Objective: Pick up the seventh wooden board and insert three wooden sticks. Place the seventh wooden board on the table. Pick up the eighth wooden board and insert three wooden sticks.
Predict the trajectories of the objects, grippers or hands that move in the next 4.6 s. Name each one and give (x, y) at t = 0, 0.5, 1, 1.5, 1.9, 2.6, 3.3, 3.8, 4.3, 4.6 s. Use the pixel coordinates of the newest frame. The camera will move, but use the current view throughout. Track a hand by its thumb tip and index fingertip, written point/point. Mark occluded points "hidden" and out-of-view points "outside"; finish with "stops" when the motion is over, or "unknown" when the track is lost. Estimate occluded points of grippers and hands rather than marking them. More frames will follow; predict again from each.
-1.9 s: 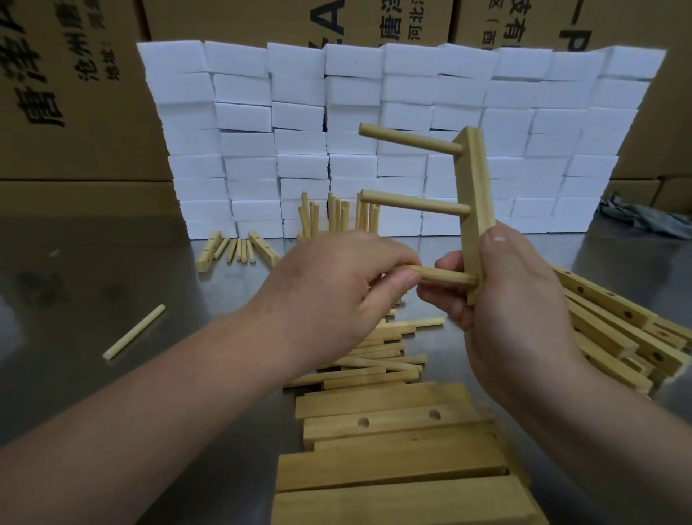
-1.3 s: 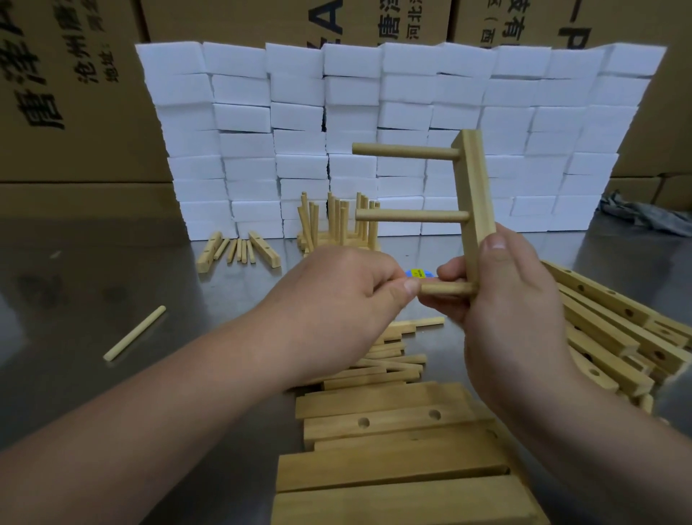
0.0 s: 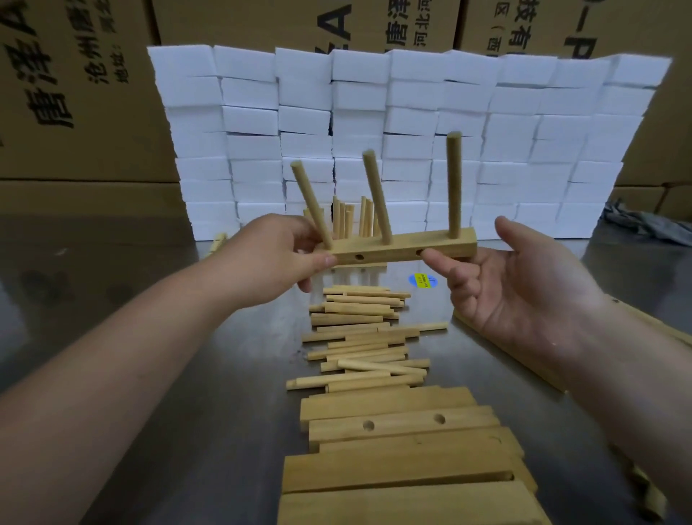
wooden board with holes: (398, 248) (355, 262) (353, 268) (353, 266) (347, 266) stops
wooden stick: (311, 203) (316, 232) stops
wooden stick: (377, 196) (350, 229) (349, 237) stops
wooden stick: (454, 185) (387, 226) (382, 237) stops
wooden board with holes: hidden hidden hidden hidden (514, 347) (510, 352) (455, 309) stops
wooden stick: hidden hidden hidden hidden hidden (357, 311) (343, 310) (378, 258) (377, 252) (375, 249)
left hand: (340, 251)/(342, 246) (322, 260)/(320, 263) (322, 265)/(311, 261) (319, 259)/(303, 251) (327, 303)/(335, 301) (335, 310)/(336, 308) (336, 317)/(339, 300) (359, 255)/(382, 252) (366, 245)/(381, 239) (369, 248)/(383, 237)
right hand: (489, 222)/(430, 250) (446, 252)/(416, 266) (435, 255)/(413, 264) (431, 252)/(413, 261) (500, 287)/(507, 284) (474, 317)/(491, 327) (437, 267)/(412, 297) (440, 261)/(415, 245) (434, 254)/(410, 234) (431, 251)/(415, 228)

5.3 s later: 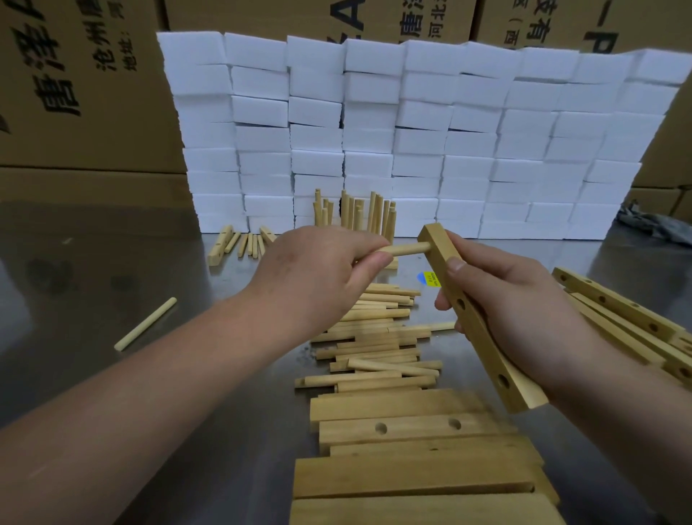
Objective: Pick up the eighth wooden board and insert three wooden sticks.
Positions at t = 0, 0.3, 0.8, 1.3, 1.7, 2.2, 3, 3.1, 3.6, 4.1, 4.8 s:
wooden board with holes: (479, 319) (479, 322) (428, 258) (459, 247) (460, 248) (475, 237) (456, 237) (456, 235) (454, 246) (501, 248) (495, 247)
wooden stick: (396, 250) (399, 254) (358, 214) (388, 195) (387, 195) (408, 177) (375, 186) (374, 186) (373, 205) (448, 190) (441, 182)
wooden stick: hidden hidden hidden (374, 313) (366, 318) (417, 248) (407, 245) (407, 246) (407, 261) (448, 230) (440, 226)
wooden stick: (394, 367) (394, 367) (394, 367) (394, 367) (394, 367) (394, 367) (394, 367) (394, 367) (394, 367) (394, 367) (431, 289)
left hand: (387, 243)/(385, 255) (388, 241)/(396, 275) (348, 198)/(355, 221) (354, 308)/(366, 283) (352, 310)/(361, 285) (389, 248)/(402, 250) (394, 245)/(407, 239) (396, 244)/(407, 245) (386, 246)/(407, 271) (392, 340)/(391, 335) (410, 283)/(427, 289)
right hand: (442, 250)/(421, 228) (444, 254)/(429, 224) (435, 261)/(412, 255) (467, 250)/(447, 261) (467, 253)/(446, 261) (480, 244)/(463, 241) (464, 240)/(444, 210) (465, 239)/(446, 217) (462, 253)/(446, 225) (503, 249)/(480, 244) (492, 255)/(471, 249)

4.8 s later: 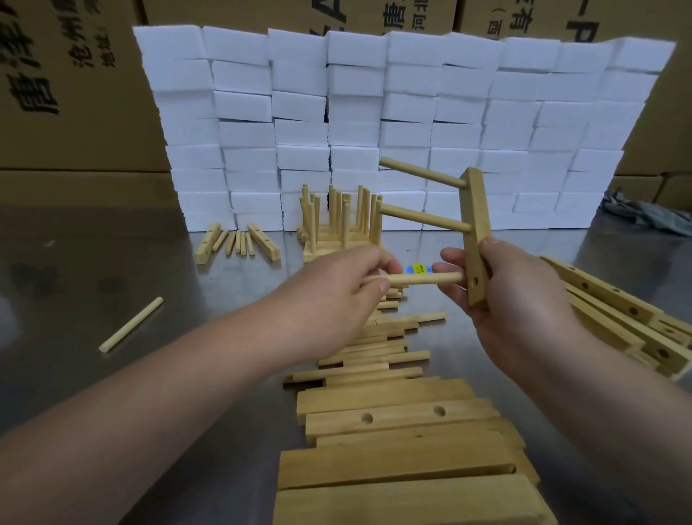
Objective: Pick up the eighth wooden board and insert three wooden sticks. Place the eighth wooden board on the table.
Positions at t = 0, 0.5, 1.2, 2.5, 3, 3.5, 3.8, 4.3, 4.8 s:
wooden board with holes: (477, 236) (474, 234) (470, 224) (411, 258) (378, 257) (350, 263) stops
wooden stick: (423, 173) (418, 166) (399, 154) (339, 177) (319, 202) (314, 227) stops
wooden stick: (424, 218) (419, 212) (405, 220) (406, 183) (380, 206) (349, 230) stops
wooden stick: (413, 279) (428, 281) (432, 292) (490, 189) (442, 209) (383, 231) (387, 235) (382, 232) (382, 232)
left hand: (394, 274)/(410, 279) (414, 277)/(432, 270) (425, 285)/(419, 312) (342, 249)/(357, 231) (329, 253)/(323, 231) (318, 261)/(313, 252) (320, 263)/(313, 256) (315, 256)/(307, 265) (307, 260)/(295, 253)
right hand: (475, 245)/(454, 239) (473, 236)/(451, 231) (472, 234)/(443, 252) (475, 191)/(393, 260) (465, 235)/(424, 270) (424, 256)/(400, 271) (417, 260)/(395, 274) (410, 264)/(390, 275) (413, 261)/(399, 268)

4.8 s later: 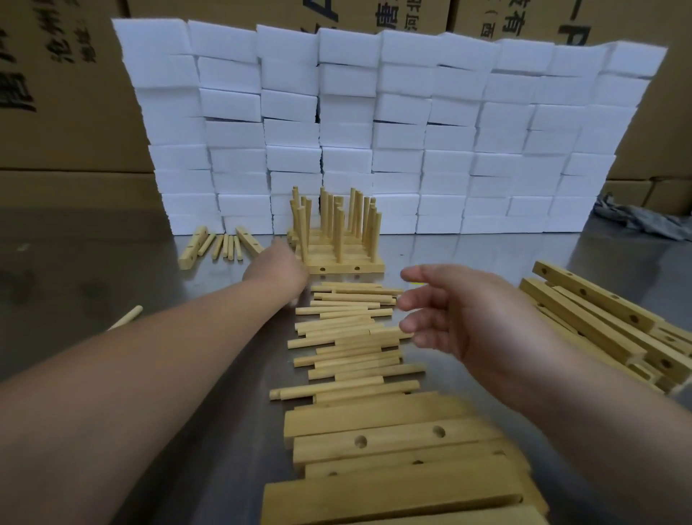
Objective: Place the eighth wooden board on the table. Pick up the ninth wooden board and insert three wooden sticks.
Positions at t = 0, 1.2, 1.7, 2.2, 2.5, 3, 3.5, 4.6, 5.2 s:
wooden board with holes: hidden (515, 345) (465, 325) (475, 313) (485, 317) (487, 317) (484, 327) (420, 267) (484, 256)
wooden stick: hidden (351, 313) (395, 269) (403, 250) (402, 246) (408, 246) (409, 254) (361, 218) (428, 190)
left hand: (298, 265)/(285, 258) (338, 309)/(342, 302) (384, 263)/(396, 273) (386, 244)/(409, 254) (391, 240)/(409, 234) (402, 245)/(424, 232) (398, 242)/(414, 262) (361, 206)/(355, 231) (360, 298)/(362, 300)
right hand: (410, 268)/(394, 276) (490, 313)/(481, 313) (439, 265)/(421, 255) (425, 261)/(427, 255) (430, 258)/(426, 231) (458, 236)/(425, 196) (442, 241)/(418, 201) (420, 252)/(397, 210) (479, 246)/(462, 242)

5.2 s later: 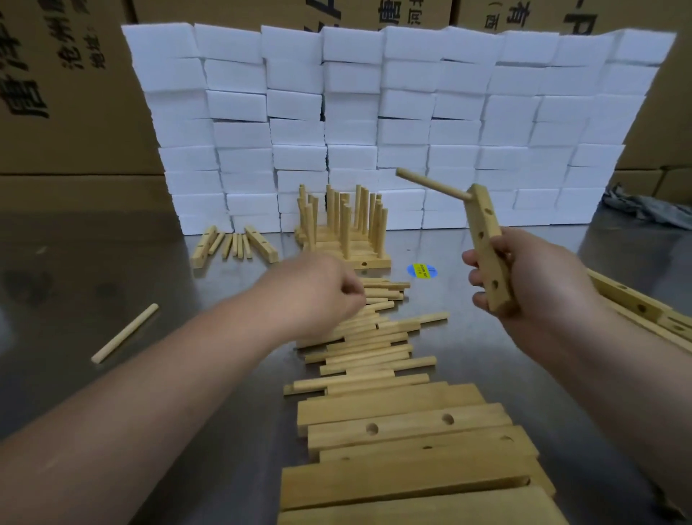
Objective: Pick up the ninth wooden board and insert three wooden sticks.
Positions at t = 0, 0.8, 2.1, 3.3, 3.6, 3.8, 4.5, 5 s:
wooden board with holes: (490, 249) (467, 257) (459, 243) (460, 235) (461, 234) (452, 234) (458, 252) (475, 264)
wooden stick: (434, 185) (404, 199) (386, 181) (381, 181) (382, 180) (375, 196) (390, 195) (428, 189)
wooden stick: (383, 330) (383, 331) (409, 235) (412, 238) (414, 243) (407, 251) (406, 240) (434, 215)
left hand: (368, 293)/(370, 295) (374, 336)/(365, 330) (388, 229)/(401, 219) (399, 229)/(393, 249) (400, 231)/(402, 270) (395, 225)/(389, 281) (404, 236)/(404, 203) (371, 323)/(366, 319)
right hand: (485, 239)/(467, 235) (466, 257)/(453, 234) (463, 225)/(446, 195) (459, 226)/(450, 197) (464, 224)/(453, 190) (459, 235)/(449, 197) (460, 240)/(445, 225) (478, 249)/(457, 250)

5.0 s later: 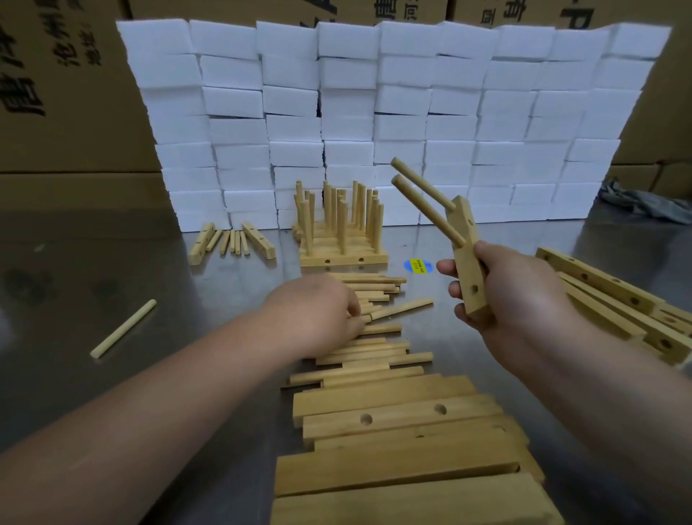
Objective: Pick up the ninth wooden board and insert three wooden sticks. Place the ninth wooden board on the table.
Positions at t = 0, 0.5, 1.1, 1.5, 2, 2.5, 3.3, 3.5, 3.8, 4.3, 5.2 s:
wooden board with holes: (469, 258) (472, 256) (477, 239) (476, 239) (472, 229) (474, 227) (472, 239) (448, 256) (430, 266) (368, 212) (380, 265)
wooden stick: (423, 184) (422, 192) (419, 179) (418, 177) (408, 160) (407, 155) (429, 154) (410, 152) (382, 155) (309, 137) (317, 226)
wooden stick: (428, 210) (424, 219) (419, 217) (419, 216) (411, 209) (411, 213) (435, 190) (442, 176) (441, 172) (369, 139) (372, 221)
wooden stick: (368, 330) (371, 310) (431, 284) (432, 289) (434, 286) (448, 294) (439, 252) (478, 225) (525, 204) (443, 145) (434, 224)
left hand: (367, 317)/(362, 313) (376, 302)/(373, 311) (429, 281)/(439, 282) (448, 296)/(452, 296) (441, 290)/(447, 277) (453, 289)/(468, 276) (391, 184)/(414, 238) (369, 220)/(381, 229) (385, 226)/(406, 233) (328, 197)/(345, 198) (331, 259)/(323, 251)
right hand: (473, 243)/(451, 244) (472, 253)/(446, 272) (478, 242)/(459, 225) (479, 240)/(460, 221) (471, 236)/(453, 206) (477, 222)/(460, 221) (475, 234)/(451, 235) (446, 247)/(420, 244) (424, 246)/(382, 265) (455, 204)/(439, 214) (442, 271)/(446, 245)

